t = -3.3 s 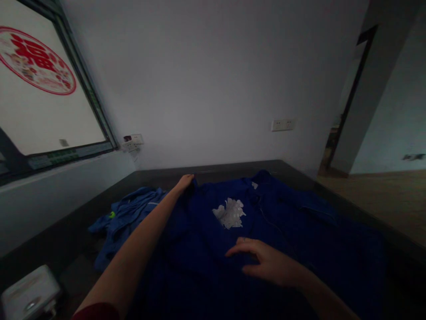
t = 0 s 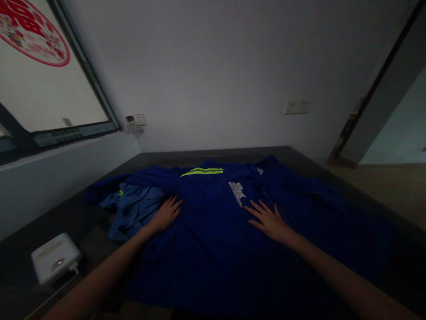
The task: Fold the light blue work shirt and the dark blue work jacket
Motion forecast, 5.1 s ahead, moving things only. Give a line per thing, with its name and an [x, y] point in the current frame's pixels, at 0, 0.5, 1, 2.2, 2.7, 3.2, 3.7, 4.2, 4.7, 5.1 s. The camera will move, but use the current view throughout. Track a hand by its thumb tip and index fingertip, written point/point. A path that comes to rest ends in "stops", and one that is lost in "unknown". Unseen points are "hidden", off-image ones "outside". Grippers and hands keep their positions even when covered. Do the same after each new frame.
left hand: [180, 209]/[183, 201] [175, 209]/[180, 202] [137, 271]/[147, 263] unknown
right hand: [248, 221]/[245, 207] [246, 213]/[244, 201] [248, 216]/[245, 204] [248, 216]/[246, 204] [239, 232]/[236, 218] [237, 243]/[233, 224] [340, 222]/[334, 212] [337, 206]/[342, 204] [341, 215]/[335, 204] [277, 236]/[267, 215]

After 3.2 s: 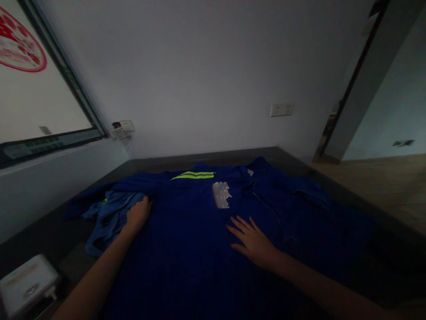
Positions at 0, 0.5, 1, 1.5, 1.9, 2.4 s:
left hand: [154, 202]/[152, 206] [199, 194]/[199, 188] [218, 194]/[216, 186] [217, 195]/[216, 187] [227, 187]/[230, 183] [245, 177]/[238, 169]
right hand: [230, 247]/[226, 227] [325, 217]/[320, 207] [323, 202]/[327, 199] [326, 210]/[320, 200] [267, 237]/[257, 216] unknown

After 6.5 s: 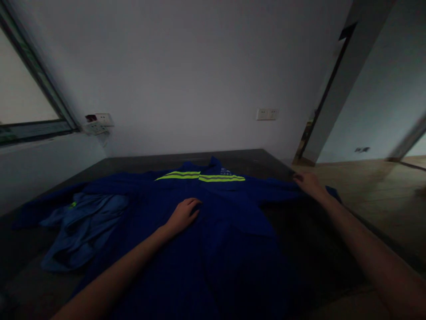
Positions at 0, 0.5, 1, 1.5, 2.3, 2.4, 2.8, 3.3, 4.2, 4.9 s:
dark blue work jacket: [200, 226] [204, 227] [206, 231] [206, 244] [204, 243] [206, 242] stops
left hand: [198, 210]/[203, 203] [189, 215]/[193, 204] [190, 223]/[195, 210] [188, 246]/[195, 228] [194, 195]/[196, 191] [194, 196]/[197, 192] [196, 197]/[198, 193] stops
right hand: [294, 179]/[292, 179] [228, 229]/[223, 214] [238, 233]/[232, 217] [244, 255]/[237, 237] [206, 187]/[202, 182] [208, 184]/[205, 181] [210, 176]/[208, 177] [208, 179]/[200, 172] [212, 193]/[211, 188] [208, 194]/[203, 191]

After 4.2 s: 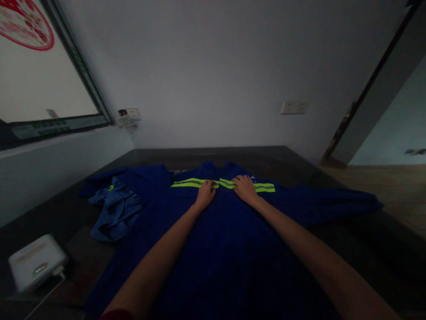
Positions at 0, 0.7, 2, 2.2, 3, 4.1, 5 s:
right hand: [232, 188]/[231, 183] [227, 189]/[222, 186] [223, 188]/[221, 185] stops

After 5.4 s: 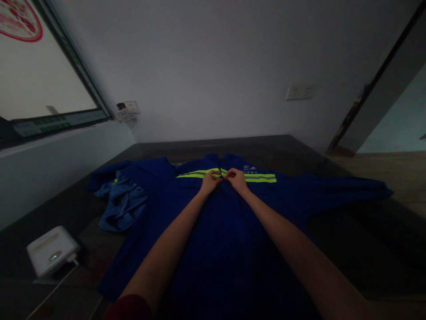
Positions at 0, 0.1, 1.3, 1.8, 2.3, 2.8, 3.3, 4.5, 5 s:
dark blue work jacket: [227, 222] [227, 222] [226, 222] [226, 223] [226, 222] [224, 219] [224, 216] [224, 207] [224, 206]
left hand: [221, 181]/[221, 175] [221, 181]/[221, 176] [219, 175]/[220, 175] [219, 177]/[220, 177] [219, 180]/[219, 177] [218, 177]/[219, 173] [199, 195]/[200, 187] [214, 179]/[219, 175] [215, 185]/[221, 179]
right hand: [224, 176]/[227, 177] [223, 175]/[228, 177] [224, 174]/[226, 174] [226, 176]/[227, 177] [224, 179]/[226, 179] [224, 175]/[225, 175] [254, 193]/[253, 181] [233, 176]/[232, 171] [227, 184]/[227, 178]

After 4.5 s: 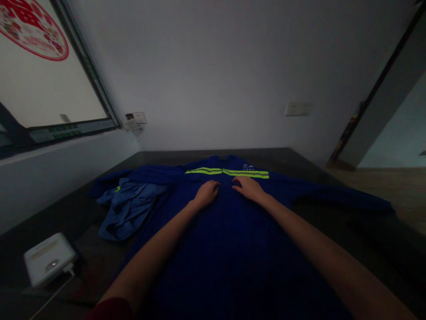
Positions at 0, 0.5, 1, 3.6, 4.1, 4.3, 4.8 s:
left hand: [216, 189]/[220, 186] [216, 195]/[223, 190] [202, 200]/[206, 194] unknown
right hand: [235, 187]/[234, 182] [229, 195]/[228, 189] [235, 193]/[233, 190] unknown

